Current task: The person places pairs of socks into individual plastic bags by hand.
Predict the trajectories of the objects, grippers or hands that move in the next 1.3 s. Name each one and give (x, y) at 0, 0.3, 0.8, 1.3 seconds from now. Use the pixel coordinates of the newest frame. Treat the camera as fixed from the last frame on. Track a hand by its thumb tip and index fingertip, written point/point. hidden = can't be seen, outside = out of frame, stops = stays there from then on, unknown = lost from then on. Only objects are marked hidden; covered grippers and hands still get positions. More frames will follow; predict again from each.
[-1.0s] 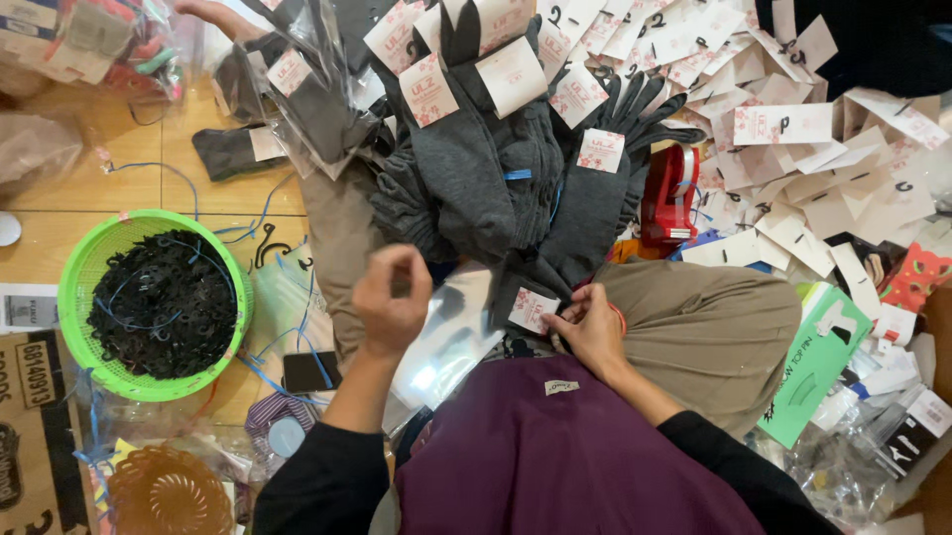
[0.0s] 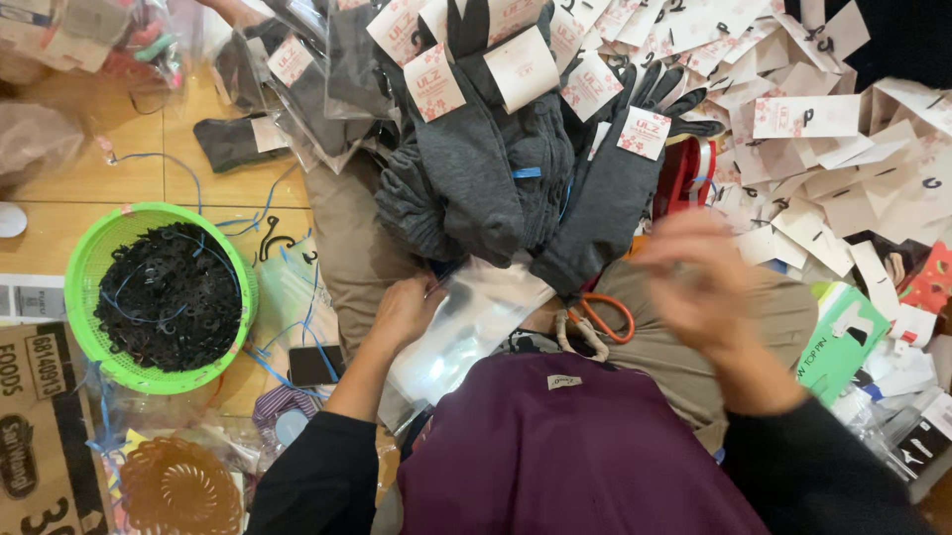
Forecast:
clear plastic bag: (461, 327) (460, 331) (440, 319) (476, 241)
left hand: (444, 294)/(431, 299) (466, 318)/(458, 317) (396, 288)/(397, 285) (443, 239)/(464, 238)
right hand: (651, 280)/(653, 266) (560, 277)/(536, 254) (620, 214)/(629, 200) (613, 202)/(648, 192)

